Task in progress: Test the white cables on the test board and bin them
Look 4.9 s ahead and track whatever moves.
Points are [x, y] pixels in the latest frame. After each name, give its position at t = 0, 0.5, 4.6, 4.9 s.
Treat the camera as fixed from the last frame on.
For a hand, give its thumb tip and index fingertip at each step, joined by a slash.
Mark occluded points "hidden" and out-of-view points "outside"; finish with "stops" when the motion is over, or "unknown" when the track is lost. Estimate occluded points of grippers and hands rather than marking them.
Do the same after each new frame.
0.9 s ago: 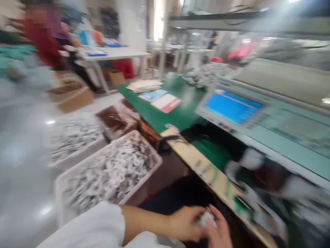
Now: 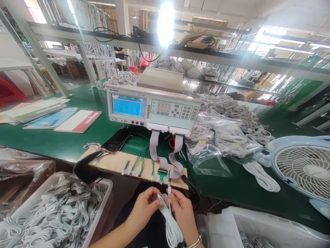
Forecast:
left hand: [164, 200]/[161, 198] [161, 188]/[157, 193] unknown
right hand: [171, 194]/[167, 193] [169, 193]/[167, 188] outside unknown

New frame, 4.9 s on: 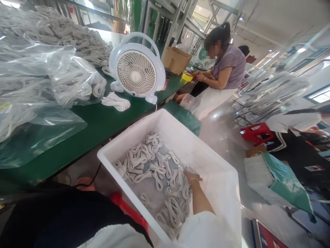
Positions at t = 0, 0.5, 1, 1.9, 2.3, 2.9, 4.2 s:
coiled white cable: hidden hidden [106, 190] outside outside outside outside

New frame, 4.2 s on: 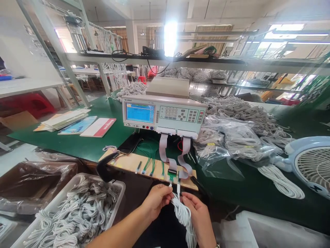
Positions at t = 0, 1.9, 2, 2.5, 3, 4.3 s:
coiled white cable: hidden hidden [153, 206] [169, 213] [170, 200] [175, 203]
left hand: [173, 187]/[170, 192] [135, 213]/[137, 197] [153, 217]/[157, 203] [177, 211]/[174, 201] [175, 208]/[170, 202] [168, 186]/[167, 192]

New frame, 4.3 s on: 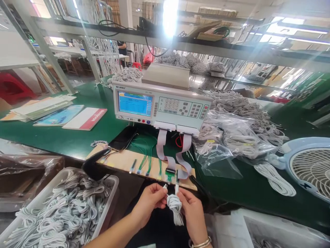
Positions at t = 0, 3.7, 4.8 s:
coiled white cable: hidden outside [176, 227]
left hand: [167, 189]/[165, 195] [191, 244]/outside [172, 206]/[171, 196]
right hand: [177, 192]/[175, 188] outside [177, 200]/[174, 197]

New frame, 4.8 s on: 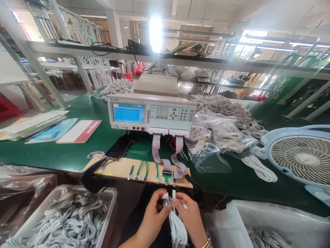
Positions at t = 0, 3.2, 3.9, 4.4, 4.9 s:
coiled white cable: hidden [149, 203] [167, 215] [165, 222] [178, 214]
left hand: [170, 204]/[168, 195] [144, 208]/[148, 223] [170, 209]/[165, 189] [168, 197]/[169, 199] [169, 194]/[166, 197]

